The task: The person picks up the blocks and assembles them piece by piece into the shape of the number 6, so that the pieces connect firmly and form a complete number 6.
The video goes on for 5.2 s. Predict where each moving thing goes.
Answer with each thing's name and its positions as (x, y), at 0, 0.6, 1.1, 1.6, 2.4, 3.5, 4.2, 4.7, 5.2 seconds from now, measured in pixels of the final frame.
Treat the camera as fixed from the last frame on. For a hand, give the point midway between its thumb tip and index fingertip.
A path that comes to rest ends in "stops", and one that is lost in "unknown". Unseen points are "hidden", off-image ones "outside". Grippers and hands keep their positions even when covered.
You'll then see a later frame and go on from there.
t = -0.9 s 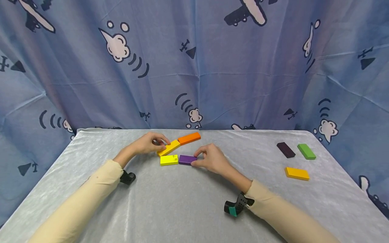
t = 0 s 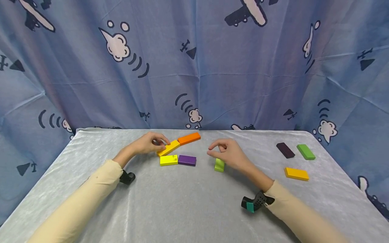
light green block: (220, 164) (220, 164) (220, 164) (220, 162) (217, 162) (208, 170) (197, 174) stops
right hand: (214, 152) (230, 155) (231, 161) (227, 163) (224, 163) (215, 171) (204, 174) (201, 175) (202, 176)

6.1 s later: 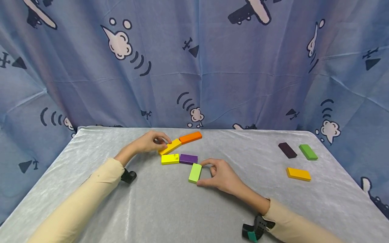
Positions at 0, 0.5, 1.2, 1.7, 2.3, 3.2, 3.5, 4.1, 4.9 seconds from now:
yellow-orange block: (298, 174) (298, 174) (298, 174) (298, 174) (298, 174) (299, 174) (299, 172) (288, 168) (263, 164)
right hand: (204, 175) (212, 172) (252, 172) (285, 171) (310, 173) (307, 175) (308, 172) (296, 167) (273, 164)

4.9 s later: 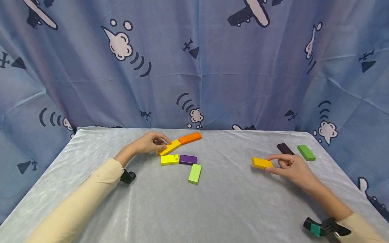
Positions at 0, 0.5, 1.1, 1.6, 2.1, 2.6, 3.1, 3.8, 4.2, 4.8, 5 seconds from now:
yellow-orange block: (263, 163) (245, 165) (230, 169) (218, 175) (207, 181) (198, 184) (189, 187) (181, 190) stops
right hand: (272, 164) (255, 165) (239, 169) (229, 174) (217, 180) (208, 183) (199, 186) (190, 189) stops

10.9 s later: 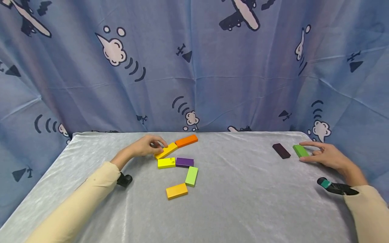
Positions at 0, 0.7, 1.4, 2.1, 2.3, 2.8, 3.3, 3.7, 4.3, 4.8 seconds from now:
green block: (301, 152) (300, 152) (289, 150) (270, 153) (262, 156) (245, 161) (228, 166) (219, 170) (205, 176) (191, 179)
right hand: (306, 151) (305, 150) (294, 149) (275, 152) (268, 154) (250, 161) (234, 166) (224, 169) (209, 176) (195, 178)

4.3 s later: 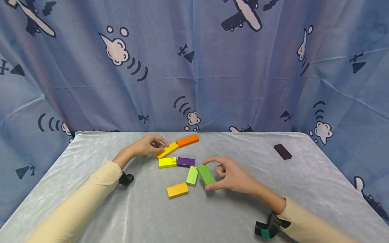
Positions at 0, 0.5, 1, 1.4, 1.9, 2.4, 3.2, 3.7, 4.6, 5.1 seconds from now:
green block: (206, 175) (191, 178) (178, 181) (167, 183) (160, 183) stops
right hand: (210, 175) (196, 178) (182, 181) (171, 183) (163, 183) stops

